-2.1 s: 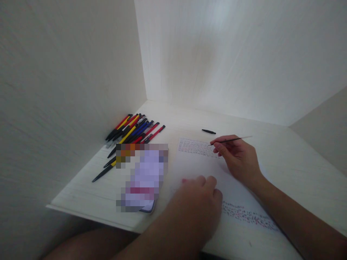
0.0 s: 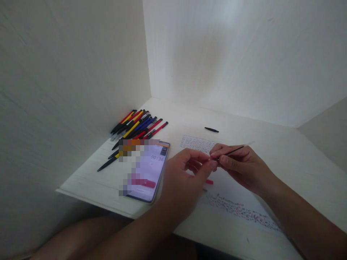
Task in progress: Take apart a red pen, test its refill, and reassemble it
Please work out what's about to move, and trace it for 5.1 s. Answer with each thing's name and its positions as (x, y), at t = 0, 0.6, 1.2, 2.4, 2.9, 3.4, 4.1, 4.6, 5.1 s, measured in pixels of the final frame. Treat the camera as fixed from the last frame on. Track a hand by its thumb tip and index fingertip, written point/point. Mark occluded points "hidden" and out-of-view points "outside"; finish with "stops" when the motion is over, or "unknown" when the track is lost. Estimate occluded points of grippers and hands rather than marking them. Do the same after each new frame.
thin pen refill: (232, 152) (235, 135) (230, 136) (225, 138) (226, 137) (229, 136) (223, 143) (222, 155) (225, 157)
left hand: (213, 162)/(210, 161) (210, 191)/(211, 184) (202, 190)/(204, 196) (210, 188)/(209, 188) (210, 185)/(210, 187) (216, 193)/(217, 195) (220, 187)/(219, 191) (214, 169)/(214, 177) (216, 170)/(217, 174)
right hand: (220, 159)/(215, 158) (225, 142)/(224, 138) (220, 142)/(219, 142) (216, 145)/(214, 145) (218, 142)/(215, 145) (220, 139)/(216, 142) (217, 147)/(214, 149) (217, 166)/(217, 175) (219, 169)/(217, 174)

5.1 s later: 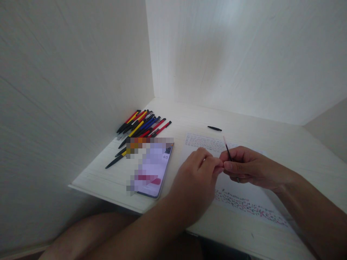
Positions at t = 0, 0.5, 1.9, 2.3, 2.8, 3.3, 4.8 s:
left hand: (221, 166)/(221, 170) (214, 161)/(217, 158) (209, 163)/(216, 164) (207, 164)/(216, 165) (208, 166)/(218, 166) (209, 166)/(217, 168) (215, 170)/(218, 159)
right hand: (223, 165)/(221, 171) (223, 161)/(223, 168) (218, 161)/(218, 168) (218, 161)/(220, 168) (219, 168)/(220, 173) (220, 166)/(221, 170) (221, 170)/(223, 174)

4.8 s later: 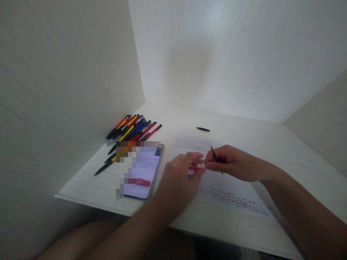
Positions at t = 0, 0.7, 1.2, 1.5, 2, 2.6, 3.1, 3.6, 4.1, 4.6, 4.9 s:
thin pen refill: (215, 155) (218, 140) (222, 138) (222, 139) (220, 138) (220, 138) (220, 139) (219, 139) (220, 139) (226, 145) (225, 145)
red pen barrel: (194, 168) (194, 168) (198, 165) (197, 166) (195, 166) (197, 167) (188, 157) (180, 149) (185, 149) stops
small white pen mechanism piece: (202, 165) hidden hidden hidden hidden hidden hidden hidden hidden (212, 151) (213, 152)
left hand: (201, 168)/(203, 158) (198, 170)/(202, 170) (208, 170)/(214, 169) (207, 174)/(216, 168) (205, 171)/(214, 168) (208, 171)/(215, 167) (197, 153)/(194, 143) (178, 147)/(185, 144) (184, 144)/(185, 145) (188, 144)/(181, 146) (189, 147)/(182, 148)
right hand: (206, 168)/(209, 172) (207, 144)/(209, 151) (212, 140)/(214, 148) (211, 142)/(214, 149) (209, 142)/(211, 149) (209, 143)/(210, 149) (209, 142)/(212, 149) (208, 142)/(209, 149) (208, 142)/(211, 150) (215, 152)/(217, 158) (214, 155)/(217, 159)

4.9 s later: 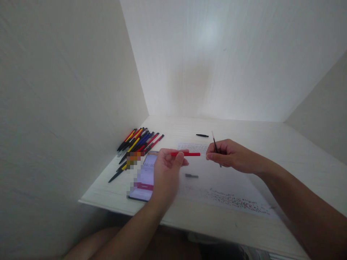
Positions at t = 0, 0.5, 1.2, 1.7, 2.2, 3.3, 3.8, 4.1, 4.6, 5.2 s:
thin pen refill: (216, 148) (214, 150) (214, 150) (213, 151) (213, 151) (216, 145) (216, 151) (216, 152) (219, 151) (225, 133)
red pen barrel: (185, 154) (186, 156) (185, 157) (184, 157) (186, 157) (185, 156) (186, 159) (190, 163) (195, 159) (183, 151)
small white pen mechanism piece: (205, 155) (204, 158) (203, 158) (203, 158) hidden (203, 149) (202, 158) hidden hidden hidden
left hand: (184, 152)/(178, 153) (185, 154)/(182, 155) (185, 155)/(180, 155) (185, 155)/(181, 155) (186, 156)/(183, 156) (186, 157)/(180, 154) (184, 162)/(185, 157) (188, 165)/(190, 160) (195, 163)/(194, 160) (192, 153)/(193, 149)
right hand: (206, 157)/(211, 162) (205, 158)/(210, 164) (205, 159)/(209, 165) (205, 160)/(207, 165) (203, 159)/(207, 166) (203, 150)/(205, 155) (204, 160)/(209, 166) (203, 163)/(207, 169) (201, 154)/(196, 156) (219, 135)/(217, 131)

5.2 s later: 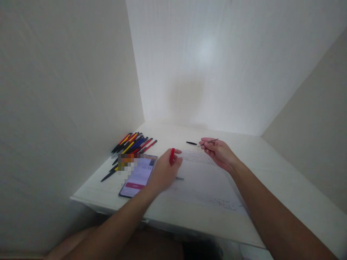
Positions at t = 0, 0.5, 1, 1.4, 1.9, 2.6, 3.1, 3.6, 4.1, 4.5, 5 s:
thin pen refill: (208, 142) (219, 139) (217, 137) (217, 137) (214, 137) (206, 131) (208, 133) (204, 139) (203, 140) hidden hidden
red pen barrel: (172, 155) (191, 138) (195, 143) (197, 144) (198, 144) (194, 141) (194, 136) (191, 137) (194, 142) (201, 143) (203, 144)
black pen tip section: (191, 143) (194, 142) (204, 144) (206, 144) (207, 144) (204, 137) (209, 140) (212, 141) (209, 139) (208, 141) (211, 139)
left hand: (179, 157)/(181, 154) (197, 141)/(194, 142) (203, 145)/(202, 146) (203, 145)/(202, 147) (204, 146)/(204, 147) (204, 140)/(206, 141) (197, 134)/(199, 132) (192, 137)/(193, 138) (196, 142)/(197, 141) (204, 144)/(205, 146) (205, 145)/(204, 152)
right hand: (203, 143)/(202, 140) (213, 139)/(216, 138) (212, 136)/(214, 135) (213, 136)/(215, 135) (210, 139)/(212, 133) (206, 141)/(202, 139) (210, 139)/(209, 136) (212, 139)/(212, 143) (211, 139)/(211, 139) stops

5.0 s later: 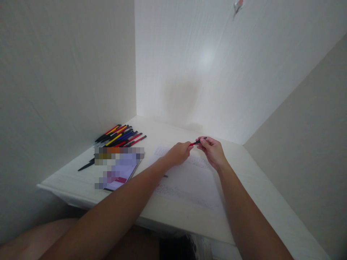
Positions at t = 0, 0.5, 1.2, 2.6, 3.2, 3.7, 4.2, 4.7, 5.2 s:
red pen barrel: (191, 144) (191, 145) (191, 147) (190, 142) (193, 139) (194, 141) (197, 140) (202, 135) (214, 148)
black pen tip section: (199, 141) (198, 141) (200, 139) (201, 139) (205, 137) (207, 138) (211, 138) (218, 131) (202, 142)
left hand: (193, 146)/(191, 152) (193, 146)/(192, 151) (195, 147)/(196, 153) (196, 144)/(192, 141) (191, 137)/(190, 140) (194, 144)/(191, 142) (193, 142)/(193, 144) (200, 139)/(199, 136) (213, 187)/(207, 180)
right hand: (200, 139)/(198, 140) (198, 139)/(197, 142) (203, 136)/(200, 138) (204, 136)/(205, 137) (208, 135)/(208, 135) (211, 134)/(212, 134) (213, 132)/(215, 135) (223, 127)/(217, 128) (204, 135)/(198, 142)

